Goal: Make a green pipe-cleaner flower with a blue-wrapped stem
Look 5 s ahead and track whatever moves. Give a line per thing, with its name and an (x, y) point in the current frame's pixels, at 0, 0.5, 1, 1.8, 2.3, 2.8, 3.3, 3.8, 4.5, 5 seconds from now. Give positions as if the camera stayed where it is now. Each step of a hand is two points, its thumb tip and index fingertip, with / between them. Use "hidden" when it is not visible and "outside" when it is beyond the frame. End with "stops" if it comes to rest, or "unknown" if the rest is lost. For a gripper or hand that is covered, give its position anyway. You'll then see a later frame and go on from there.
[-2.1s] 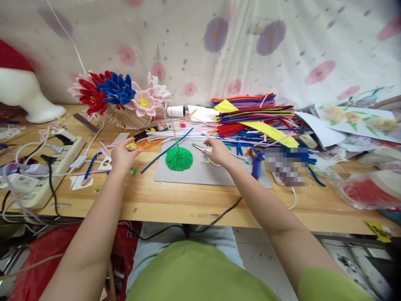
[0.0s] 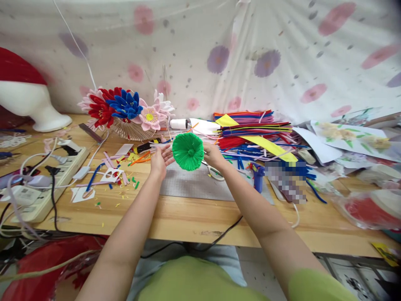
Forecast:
green pipe-cleaner flower: (188, 151) (187, 156) (195, 146) (190, 153) (187, 163) (190, 163) (186, 163) (187, 164) (187, 164) (187, 159)
left hand: (157, 143)/(169, 146) (192, 151)/(190, 154) (147, 146)/(152, 157) (178, 150)/(174, 148) (186, 147)/(180, 141) (185, 151)/(182, 145) (185, 148)/(179, 143) (185, 151)/(180, 145) (186, 150)/(180, 144) (183, 146)/(178, 140)
right hand: (197, 153)/(193, 155) (196, 155)/(192, 159) (202, 148)/(198, 152) (194, 153)/(194, 157) (190, 150)/(187, 146) (189, 151)/(190, 149) (188, 153)/(188, 150) (187, 153)/(186, 150) (188, 151)/(188, 149) (191, 146)/(190, 145)

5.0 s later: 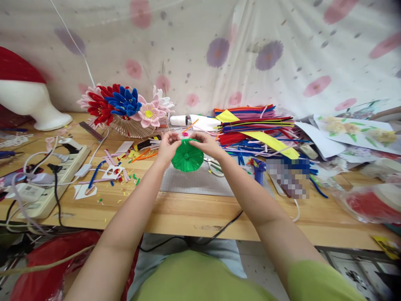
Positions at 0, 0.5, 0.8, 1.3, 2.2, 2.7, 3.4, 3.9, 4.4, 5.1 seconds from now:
green pipe-cleaner flower: (187, 156) (191, 156) (190, 156) (190, 157) (188, 158) (189, 159) (182, 153) (160, 150) (180, 153) (180, 158)
left hand: (183, 142)/(178, 136) (186, 143)/(182, 138) (186, 143)/(184, 138) (186, 143)/(182, 140) (185, 143)/(180, 140) (187, 144)/(184, 142) (176, 143)/(171, 139) (163, 145)/(160, 139) (182, 158)/(173, 137) (184, 157)/(176, 144)
right hand: (190, 142)/(189, 141) (189, 143)/(189, 141) (189, 143)/(189, 142) (187, 145)/(187, 143) (185, 144)/(188, 144) (190, 136)/(189, 137) (186, 145)/(184, 145) (176, 152)/(172, 149) (181, 153)/(177, 147) (180, 156)/(177, 149)

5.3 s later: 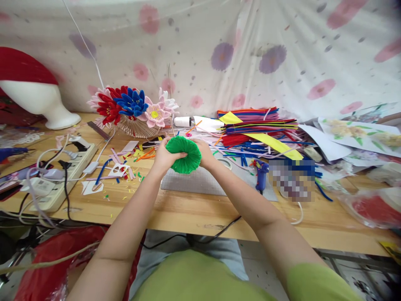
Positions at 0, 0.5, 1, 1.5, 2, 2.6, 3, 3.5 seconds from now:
green pipe-cleaner flower: (184, 156) (186, 150) (185, 146) (190, 139) (197, 141) (201, 140) (198, 142) (205, 133)
left hand: (188, 155)/(176, 141) (188, 151)/(177, 137) (185, 147)/(174, 138) (167, 150)/(165, 149) (184, 149)/(185, 159) (187, 155)/(184, 163) (199, 155)/(197, 166) (169, 157)/(173, 161)

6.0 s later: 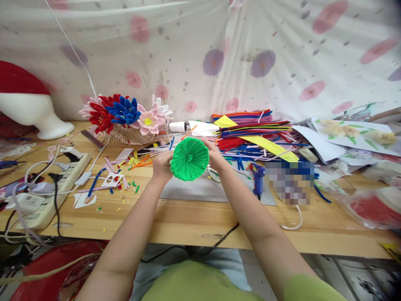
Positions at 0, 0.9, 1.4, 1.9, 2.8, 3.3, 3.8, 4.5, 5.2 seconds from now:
green pipe-cleaner flower: (190, 159) (184, 160) (184, 164) (180, 158) (177, 161) (179, 157) (179, 161) stops
left hand: (178, 160)/(176, 165) (175, 162)/(172, 167) (177, 164)/(175, 166) (172, 160)/(172, 159) (167, 166)/(167, 168) (162, 156)/(160, 148) (181, 163)/(170, 154) (169, 156)/(168, 152) (175, 157)/(172, 153)
right hand: (199, 149)/(195, 137) (184, 160)/(184, 146) (184, 163)/(182, 155) (182, 157)/(180, 152) (180, 161)/(180, 149) (180, 157)/(183, 148) (184, 157)/(186, 153) (211, 147)/(214, 148) (201, 159)/(198, 159)

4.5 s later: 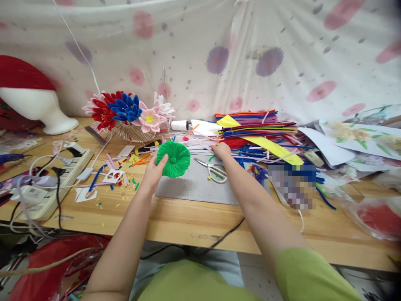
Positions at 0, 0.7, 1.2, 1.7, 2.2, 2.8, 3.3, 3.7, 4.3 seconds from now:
orange pipe cleaner: hidden (186, 159) (182, 152) (178, 157) (175, 157) stops
left hand: (168, 154)/(168, 150) (174, 156)/(172, 151) (178, 163)/(172, 154) (174, 161)/(168, 153) (172, 160)/(167, 153) (167, 157)/(164, 152) (171, 162)/(167, 158) (168, 161)/(166, 157) (167, 161)/(165, 156)
right hand: (212, 146)/(215, 147) (201, 158)/(198, 159) (190, 153)/(192, 154) (185, 165)/(186, 164) (182, 164)/(178, 160) (179, 163)/(175, 162) (177, 170)/(175, 166) (176, 171)/(173, 164) (180, 163)/(175, 157)

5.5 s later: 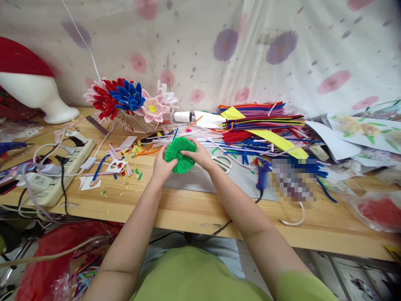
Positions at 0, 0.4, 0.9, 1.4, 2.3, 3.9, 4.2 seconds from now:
right hand: (180, 153)/(183, 138) (182, 151)/(182, 143) (182, 151)/(183, 143) (191, 146)/(192, 142) (191, 151)/(190, 152) (217, 158)/(218, 159) (220, 165)/(221, 162)

